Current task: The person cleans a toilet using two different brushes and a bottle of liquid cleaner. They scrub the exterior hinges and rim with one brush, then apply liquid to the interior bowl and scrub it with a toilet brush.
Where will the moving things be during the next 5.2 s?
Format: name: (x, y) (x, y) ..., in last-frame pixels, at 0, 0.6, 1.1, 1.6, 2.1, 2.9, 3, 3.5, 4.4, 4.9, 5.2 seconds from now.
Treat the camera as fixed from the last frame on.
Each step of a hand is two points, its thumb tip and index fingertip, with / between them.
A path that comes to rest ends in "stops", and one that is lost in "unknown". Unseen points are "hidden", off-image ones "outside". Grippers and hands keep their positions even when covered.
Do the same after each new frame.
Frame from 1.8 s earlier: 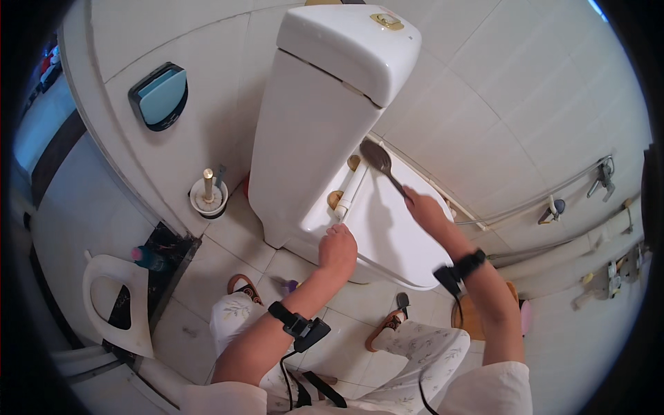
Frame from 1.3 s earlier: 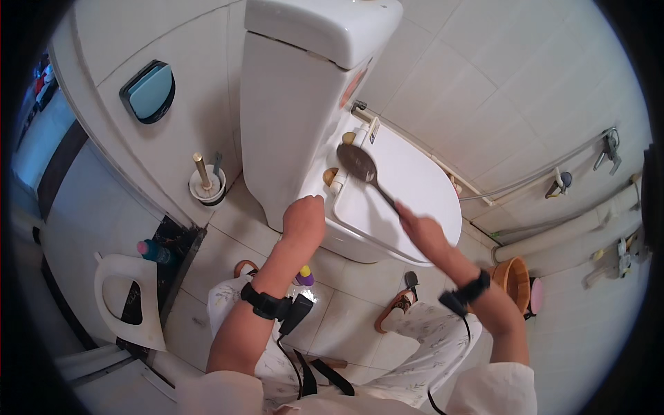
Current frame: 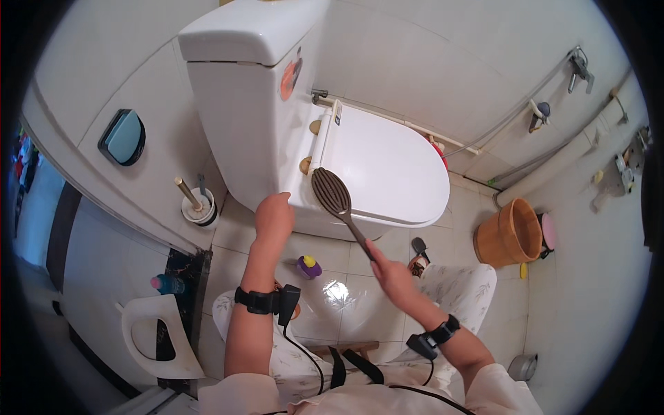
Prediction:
brown long-handled scrub brush: (348, 219) (354, 208) (347, 171) (367, 129) (386, 139) (390, 192) (458, 197) (451, 201) (437, 248) (372, 219) (431, 236)
left hand: (285, 206)/(285, 198) (279, 211)/(280, 201) (291, 210)/(291, 197) (312, 204)/(316, 191) (326, 197)/(332, 184) (319, 200)/(325, 186) (324, 198)/(330, 184) (323, 193)/(329, 179) (304, 190)/(308, 176) (310, 189)/(314, 176) (300, 196)/(304, 182)
right hand: (373, 266)/(371, 240) (372, 253)/(372, 228) (357, 205)/(360, 186) (374, 148)/(373, 143) (396, 166)/(396, 152) (410, 237)/(413, 211) (458, 227)/(463, 211) (449, 234)/(454, 217) (470, 266)/(472, 252) (411, 237)/(418, 233) (458, 257)/(465, 253)

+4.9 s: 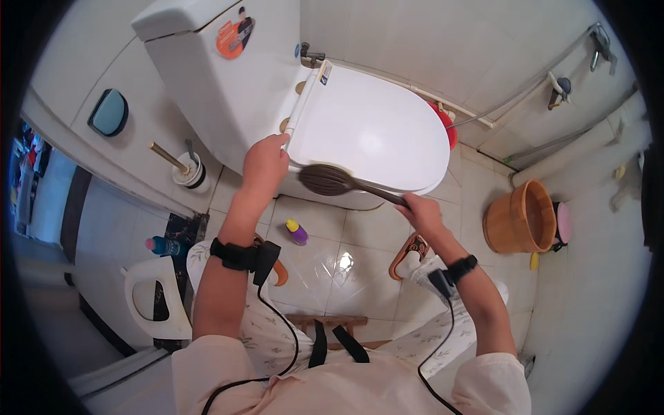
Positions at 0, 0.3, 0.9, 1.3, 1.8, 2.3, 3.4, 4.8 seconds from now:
brown long-handled scrub brush: (356, 185) (425, 208) (418, 201) (346, 180) (426, 184) (446, 152) (355, 189) (323, 163)
left hand: (280, 150)/(285, 136) (269, 157)/(275, 143) (271, 160)/(276, 144) (277, 157)/(281, 143) (285, 156)/(290, 144) (270, 146)/(273, 134) (313, 227)/(309, 221) (244, 136)/(248, 128)
right hand: (399, 208)/(407, 204) (453, 235)/(462, 232) (445, 231)/(456, 232) (380, 210)/(392, 211) (438, 222)/(438, 233) (445, 182)/(452, 163) (381, 239)/(375, 211) (334, 211)/(338, 183)

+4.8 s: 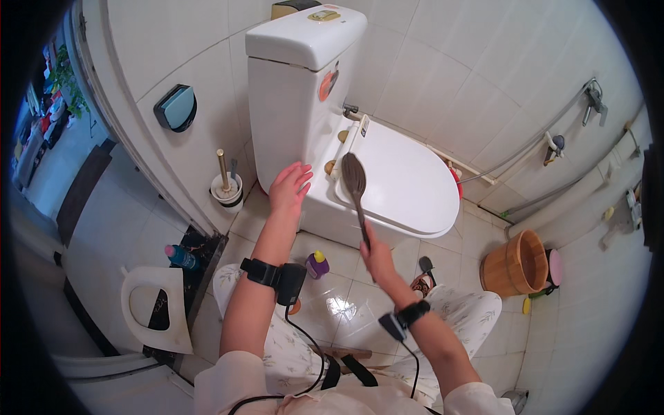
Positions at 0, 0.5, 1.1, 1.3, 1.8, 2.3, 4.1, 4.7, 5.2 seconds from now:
brown long-handled scrub brush: (358, 203) (338, 181) (325, 219) (327, 219) (315, 189) (309, 197) (300, 136) (309, 109) (301, 126)
left hand: (300, 169)/(300, 163) (275, 170)/(276, 164) (259, 172)/(261, 166) (269, 174)/(271, 166) (257, 171)/(259, 165) (258, 174)/(261, 168) (263, 161)/(262, 153) (287, 154)/(264, 142) (290, 160)/(265, 146)
right hand: (363, 245)/(369, 221) (343, 219)/(348, 201) (330, 258)/(337, 236) (332, 257)/(338, 236) (308, 208)/(314, 197) (308, 222)/(313, 207) (306, 200)/(321, 169) (313, 170)/(324, 140) (312, 183)/(323, 153)

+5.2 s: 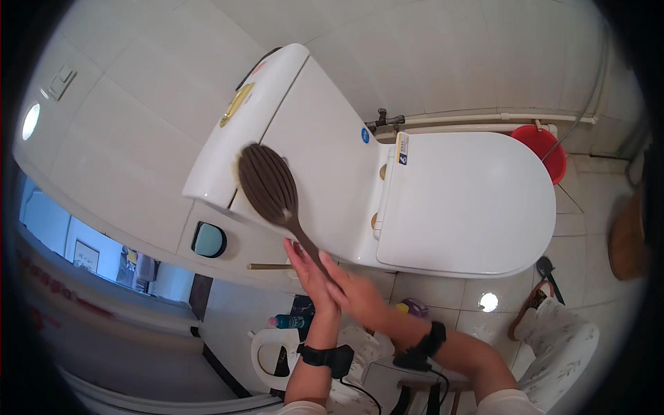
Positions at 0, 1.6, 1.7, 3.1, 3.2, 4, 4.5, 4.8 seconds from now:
brown long-handled scrub brush: (294, 225) (345, 268) (344, 268) (369, 231) (360, 279) (370, 246) (392, 305) (400, 312)
left hand: (311, 250)/(291, 240) (298, 253)/(289, 238) (294, 253)/(288, 238) (278, 254)/(281, 239) (277, 256)/(281, 241) (275, 259)/(279, 243) (291, 267)/(293, 252) (321, 263)/(314, 250)
right hand: (332, 273)/(328, 242) (354, 311)/(365, 281) (352, 312)/(361, 282) (364, 267)/(375, 245) (359, 313)/(369, 289) (369, 290)/(380, 264) (415, 347)/(412, 323) (431, 353)/(423, 331)

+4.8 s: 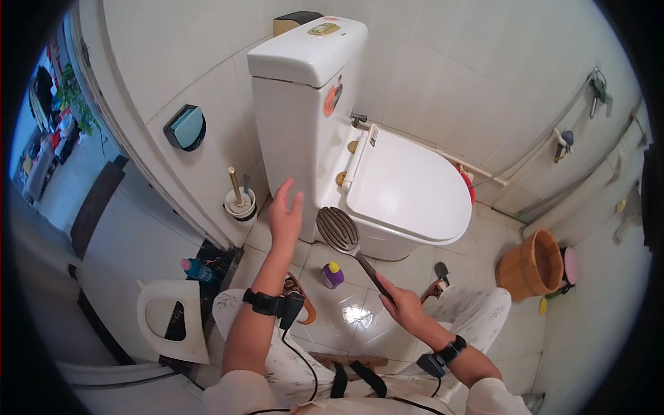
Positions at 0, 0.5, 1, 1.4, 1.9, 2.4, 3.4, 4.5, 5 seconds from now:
brown long-handled scrub brush: (357, 254) (392, 158) (386, 178) (387, 197) (392, 155) (387, 199) (442, 200) (445, 236) (455, 245)
left hand: (296, 193)/(287, 181) (348, 205)/(344, 190) (371, 216)/(371, 208) (376, 215)/(373, 209) (358, 198)/(356, 195) (352, 203)/(351, 196) (367, 224)/(370, 212) stops
right hand: (382, 295)/(380, 271) (406, 187)/(403, 170) (412, 209)/(406, 189) (413, 227)/(405, 205) (400, 182)/(402, 167) (399, 234)/(399, 212) (445, 236)/(447, 216) (450, 273)/(455, 250) (457, 280)/(463, 262)

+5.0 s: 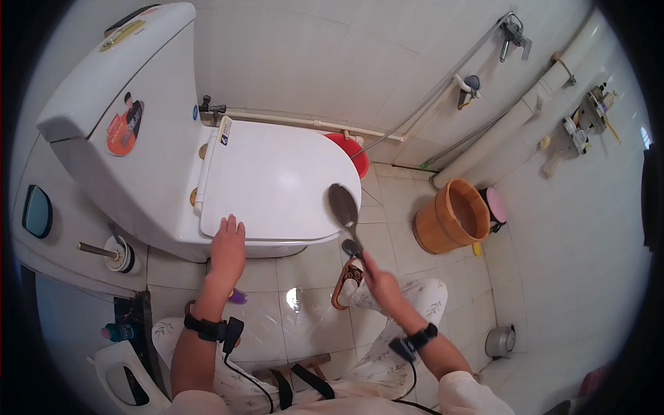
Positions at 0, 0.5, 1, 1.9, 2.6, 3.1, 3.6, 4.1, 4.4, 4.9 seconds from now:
brown long-handled scrub brush: (353, 231) (354, 238) (321, 245) (349, 219) (325, 247) (298, 197) (308, 169) (240, 205) (247, 141) (240, 145)
left hand: (236, 241)/(238, 225) (234, 242)/(238, 225) (233, 242)/(238, 225) (209, 225)/(208, 207) (224, 223)/(226, 206) (219, 230)/(220, 213) (221, 234)/(223, 217) (220, 239)/(224, 233) (226, 234)/(230, 226) (224, 235)/(229, 230)
right hand: (366, 269)/(367, 248) (368, 276)/(370, 254) (354, 283)/(349, 257) (365, 267)/(362, 240) (353, 284)/(351, 259) (332, 240)/(323, 215) (331, 210)/(324, 187) (279, 236)/(266, 210) (266, 167)/(261, 148) (271, 163)/(260, 151)

